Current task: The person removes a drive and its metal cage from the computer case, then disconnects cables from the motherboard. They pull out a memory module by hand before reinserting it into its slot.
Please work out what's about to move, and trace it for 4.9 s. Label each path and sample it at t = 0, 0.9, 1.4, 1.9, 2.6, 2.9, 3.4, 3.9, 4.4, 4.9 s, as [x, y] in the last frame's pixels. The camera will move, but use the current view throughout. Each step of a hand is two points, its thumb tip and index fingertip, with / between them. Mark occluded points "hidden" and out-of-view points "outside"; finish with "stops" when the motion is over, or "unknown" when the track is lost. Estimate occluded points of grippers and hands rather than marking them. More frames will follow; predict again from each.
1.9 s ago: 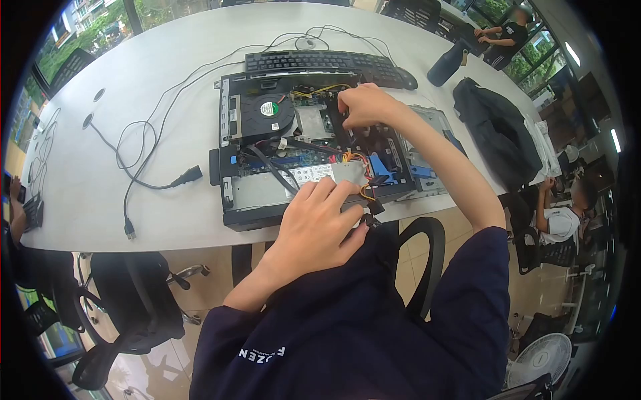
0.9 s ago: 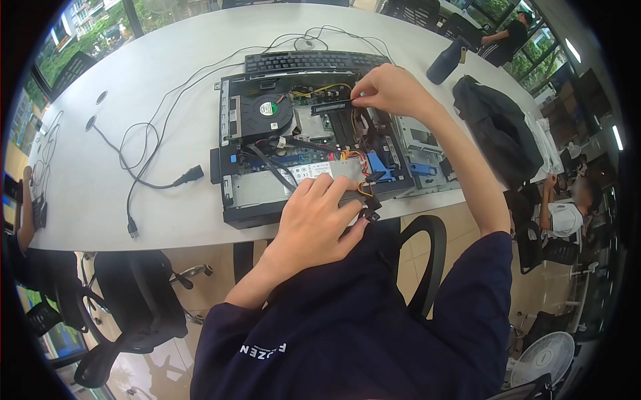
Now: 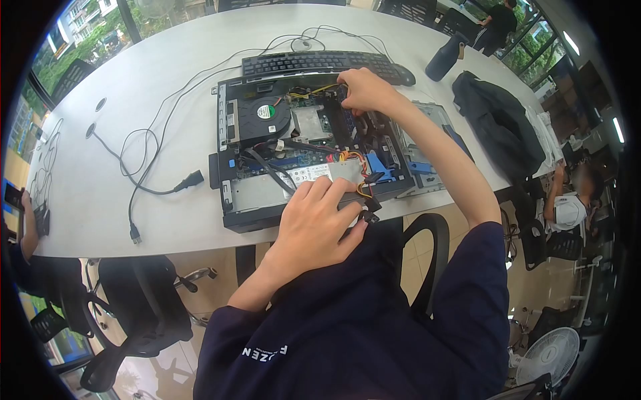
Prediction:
right hand: [347, 102]/[341, 84] [344, 105]/[343, 90] [345, 104]/[343, 89] [346, 105]/[344, 92] [346, 104]/[343, 90] [344, 106]/[342, 93] [343, 105]/[338, 94] [341, 110]/[339, 100] [359, 143]/[338, 94] [358, 144]/[338, 94]

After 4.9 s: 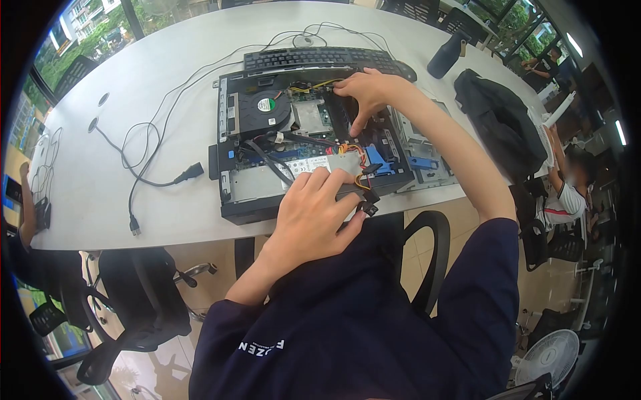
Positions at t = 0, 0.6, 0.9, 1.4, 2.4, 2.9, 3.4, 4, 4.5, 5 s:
right hand: [357, 138]/[339, 89] [357, 135]/[340, 90] [357, 135]/[340, 89] [356, 134]/[339, 89] [351, 120]/[349, 112] [351, 120]/[350, 112] [351, 130]/[353, 116] [354, 132]/[354, 116] [362, 140]/[355, 123] [358, 139]/[358, 126]

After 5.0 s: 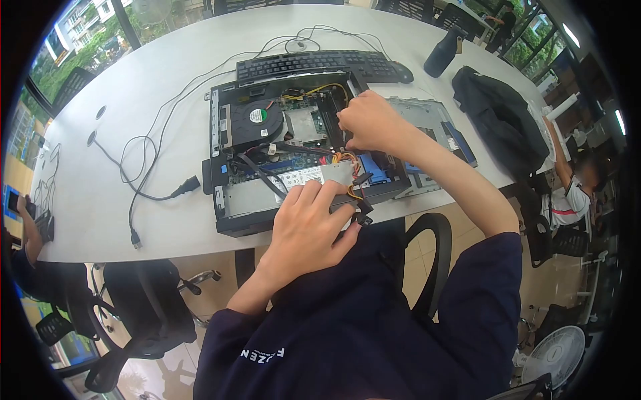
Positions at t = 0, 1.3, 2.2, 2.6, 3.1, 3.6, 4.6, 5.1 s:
blue memory module: [455, 137] [455, 137] [455, 137] [455, 137] [455, 137] [456, 134] [350, 118] [340, 118]
right hand: [353, 146]/[353, 132] [332, 105]/[321, 88] [341, 105]/[334, 96] [337, 103]/[331, 95] [444, 99]/[446, 98] [455, 143]/[462, 140] [334, 98]/[336, 95] [336, 103]/[330, 95]

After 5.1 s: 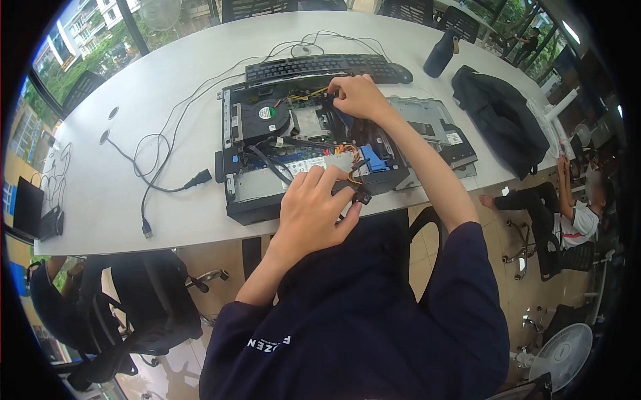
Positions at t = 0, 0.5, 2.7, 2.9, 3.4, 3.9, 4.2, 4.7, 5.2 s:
blue memory module: [343, 116] [345, 117] [338, 120] [338, 121] [336, 124] stops
right hand: [339, 102]/[333, 95] [339, 99]/[334, 90] [332, 103]/[331, 99] [332, 103]/[330, 99] [332, 106]/[332, 106] [332, 106]/[331, 108] [331, 107]/[330, 108] [331, 114]/[331, 113] [329, 118]/[330, 112]

